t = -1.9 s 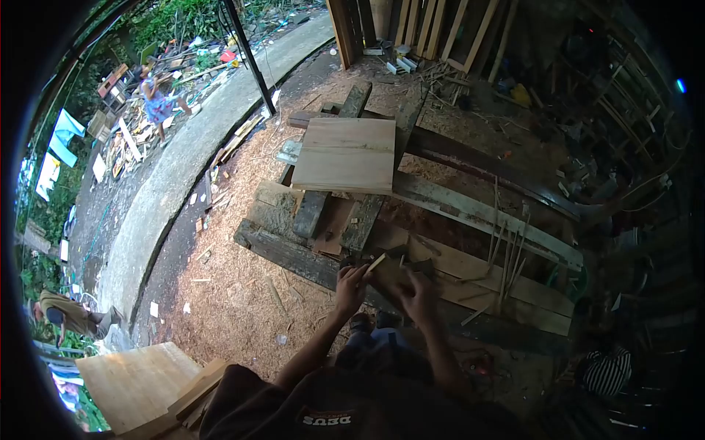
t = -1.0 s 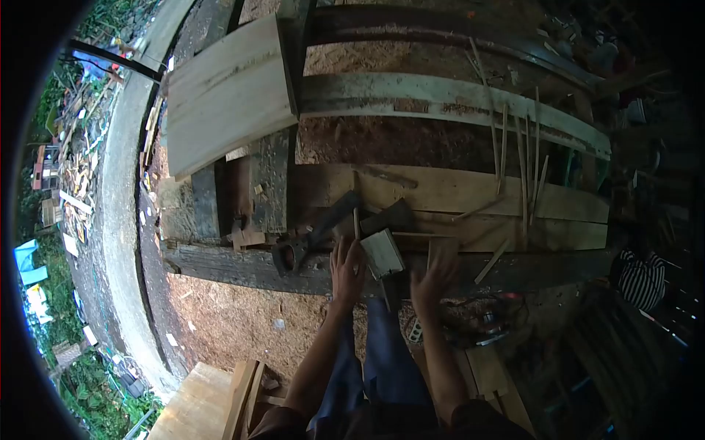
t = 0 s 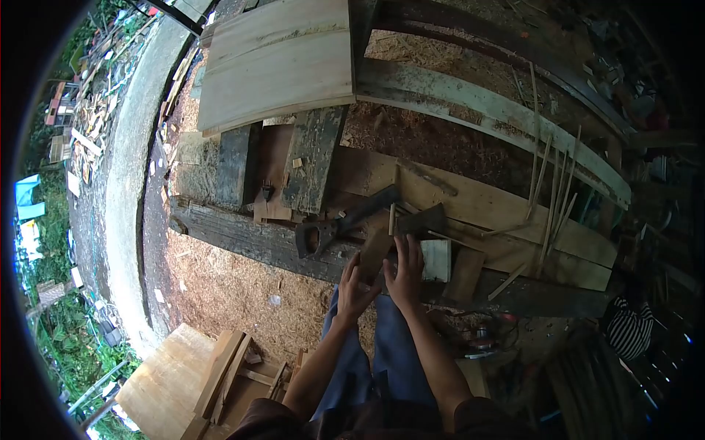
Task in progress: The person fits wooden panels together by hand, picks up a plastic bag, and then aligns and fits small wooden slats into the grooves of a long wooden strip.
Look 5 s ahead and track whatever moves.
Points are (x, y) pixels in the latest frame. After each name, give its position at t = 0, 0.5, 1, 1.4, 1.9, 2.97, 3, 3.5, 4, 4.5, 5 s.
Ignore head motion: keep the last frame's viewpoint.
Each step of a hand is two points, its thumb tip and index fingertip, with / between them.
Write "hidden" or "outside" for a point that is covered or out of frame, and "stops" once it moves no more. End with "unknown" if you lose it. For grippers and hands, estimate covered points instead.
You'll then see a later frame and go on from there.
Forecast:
hand saw: (344, 223) (344, 223) (344, 223) (344, 223) (344, 223) (339, 246) (342, 247) (541, 367) (547, 407) outside outside
brown wooden block: (376, 254) (393, 277) (473, 264) (473, 280) (468, 290) (468, 290) (468, 290) hidden hidden hidden hidden
left hand: (377, 283)/(364, 263) (384, 299)/(386, 286) (409, 268)/(420, 252) (421, 275)/(433, 261) (397, 269)/(402, 249) (316, 295)/(298, 260) (319, 300)/(299, 264) (472, 426)/(497, 396) (538, 418)/(557, 396) outside outside
right hand: (387, 261)/(399, 237) (403, 288)/(396, 257) (459, 273)/(491, 263) (457, 296)/(488, 280) (431, 284)/(458, 264) (361, 315)/(381, 295) (359, 323)/(381, 303) (459, 408)/(480, 409) (539, 414)/(555, 415) outside outside

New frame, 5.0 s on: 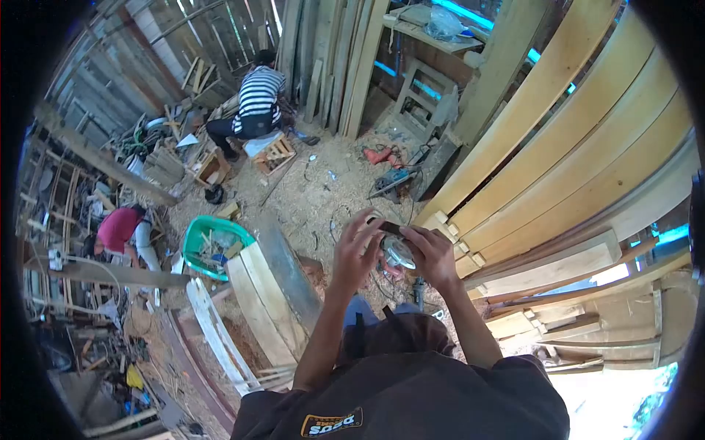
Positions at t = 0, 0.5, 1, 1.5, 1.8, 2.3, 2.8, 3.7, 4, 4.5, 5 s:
hand saw: (391, 229) (393, 138) (383, 65) (430, 11) outside outside outside outside outside hidden hidden
left hand: (381, 236)/(381, 217) (354, 156)/(355, 138) (369, 69)/(366, 61) (404, 16)/(404, 10) (406, 7)/(408, 5) outside (411, 12)/(415, 10) (412, 4)/(416, 3) (417, 5)/(420, 2) (438, 66)/(440, 66) (414, 224)/(420, 232)
right hand: (409, 247)/(405, 229) (413, 154)/(413, 140) (392, 66)/(395, 54) (439, 14)/(438, 0) outside outside outside outside (431, 11)/(435, 5) (429, 85)/(442, 87) (347, 262)/(350, 278)

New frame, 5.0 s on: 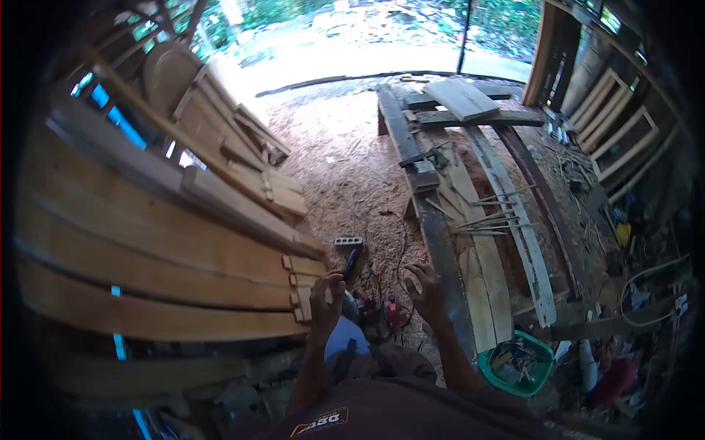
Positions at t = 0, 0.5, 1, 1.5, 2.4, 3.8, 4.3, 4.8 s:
left hand: (343, 283)/(340, 276) (407, 172)/(407, 170) (386, 98)/(386, 97) (349, 92)/(347, 94) (364, 46)/(366, 48) (418, 47)/(420, 49) (401, 58)/(403, 60) (404, 95)/(408, 98)
right hand: (406, 281)/(408, 267) (441, 207)/(444, 199) (404, 99)/(407, 95) (365, 89)/(367, 85) (373, 51)/(378, 51) (413, 47)/(416, 49) (389, 62)/(392, 64) (397, 106)/(401, 109)

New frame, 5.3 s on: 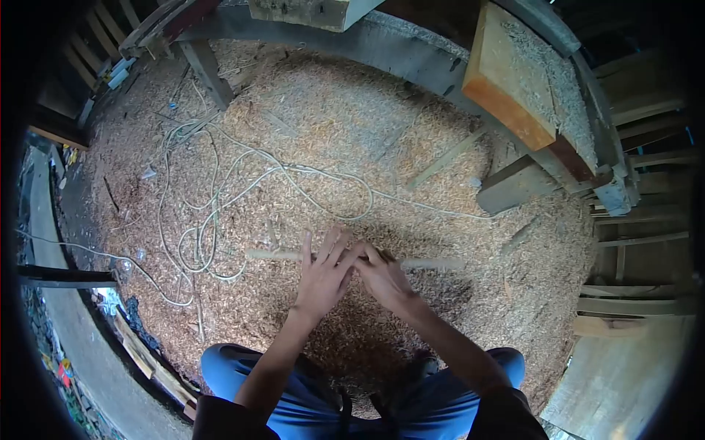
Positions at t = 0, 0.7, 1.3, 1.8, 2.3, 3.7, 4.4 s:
long pale wooden strip: (352, 260) (346, 252) (372, 258) (382, 287) (416, 279) (404, 276) (448, 273)
thin yellowish wooden slat: (446, 159) (455, 158) (429, 195) (427, 281) (466, 290) (511, 281) (541, 279)
dark weathered wooden slat: hidden hidden hidden hidden hidden (520, 236) (564, 250)
left hand: (347, 269)/(357, 240) (335, 256)/(336, 252) (360, 263)/(364, 250) (368, 287)/(385, 274) (419, 283)/(440, 272) (458, 278)/(469, 274) (491, 278)/(501, 266)
right hand: (364, 266)/(353, 249) (389, 207)/(398, 188) (424, 254)/(425, 235) (416, 284)/(418, 267) (475, 285)/(480, 268) (480, 255)/(487, 246) (554, 285)/(557, 273)

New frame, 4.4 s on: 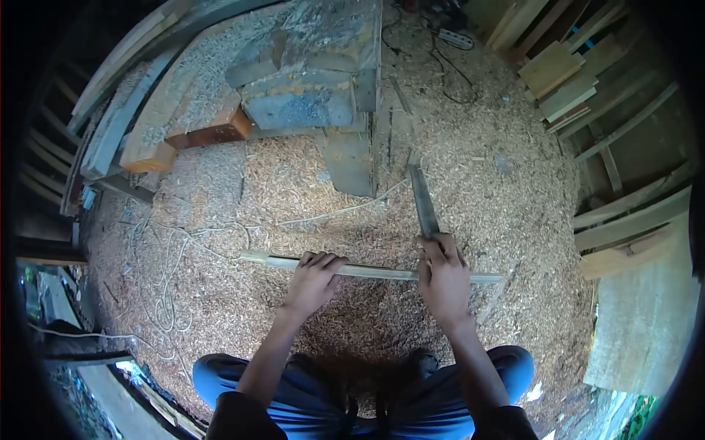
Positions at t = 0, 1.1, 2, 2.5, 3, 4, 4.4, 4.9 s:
long pale wooden strip: (374, 272) (425, 306) (381, 276) (377, 270) (410, 268) (486, 216) (505, 202) (507, 187)
thin yellowish wooden slat: (344, 269) (412, 283) (351, 276) (354, 268) (385, 269) (456, 220) (472, 202) (473, 185)
dark weathered wooden slat: (424, 206) (437, 275) (381, 263) (375, 258) (442, 260) (507, 208) (532, 196) (526, 179)
left hand: (337, 278)/(346, 260) (386, 285)/(398, 269) (346, 281)/(357, 253) (346, 274)/(352, 248) (375, 277)/(387, 253) (450, 229)/(453, 205) (460, 209)/(468, 190) (461, 191)/(466, 170)
right hand: (428, 260)/(423, 242) (474, 305)/(468, 285) (401, 280)/(399, 261) (385, 278)/(378, 253) (401, 276)/(394, 253) (470, 224)/(465, 205) (490, 208)/(481, 190) (490, 184)/(480, 172)

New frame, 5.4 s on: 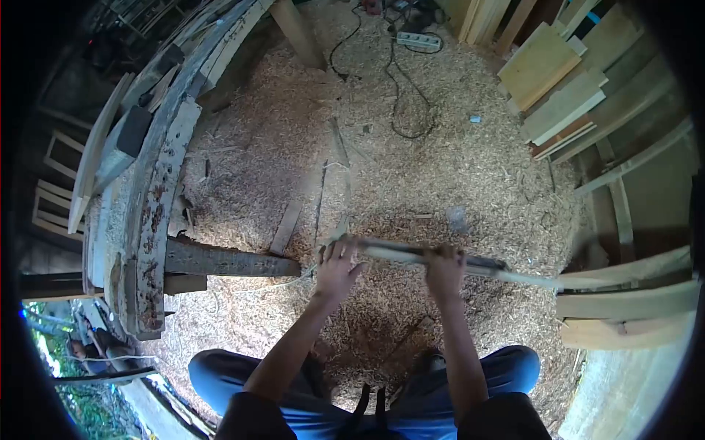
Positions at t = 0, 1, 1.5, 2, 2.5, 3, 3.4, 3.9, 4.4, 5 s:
long pale wooden strip: (441, 262) (482, 215) (527, 223) (554, 228) (560, 204) (563, 166) (597, 177) (586, 162) (610, 178) (618, 229)
thin yellowish wooden slat: (402, 255) (459, 191) (516, 211) (543, 245) (544, 225) (572, 219) (596, 214) (623, 216) (614, 211) (614, 211)
dark weathered wooden slat: (471, 261) (511, 257) hidden hidden hidden hidden hidden hidden hidden hidden
short pale wooden slat: (359, 221) (425, 177) (516, 217) (536, 235) (549, 217) (543, 186) (571, 189) (568, 179) (592, 189) (579, 195)
left hand: (365, 265)/(357, 237) (425, 201)/(413, 182) (520, 236)/(516, 228) (531, 248)/(530, 244) (546, 246)/(545, 221) (540, 212)/(539, 181) (573, 205)/(575, 191) (578, 197)/(572, 179) (598, 204)/(594, 188) (582, 203)/(581, 200)
right hand: (433, 261)/(423, 242) (480, 226)/(490, 199) (522, 260)/(538, 235) (532, 270)/(551, 256) (527, 255)/(548, 236) (533, 220)/(547, 201) (592, 209)/(596, 200) (632, 214)/(630, 208) (620, 221)/(619, 219) (607, 228)/(607, 227)

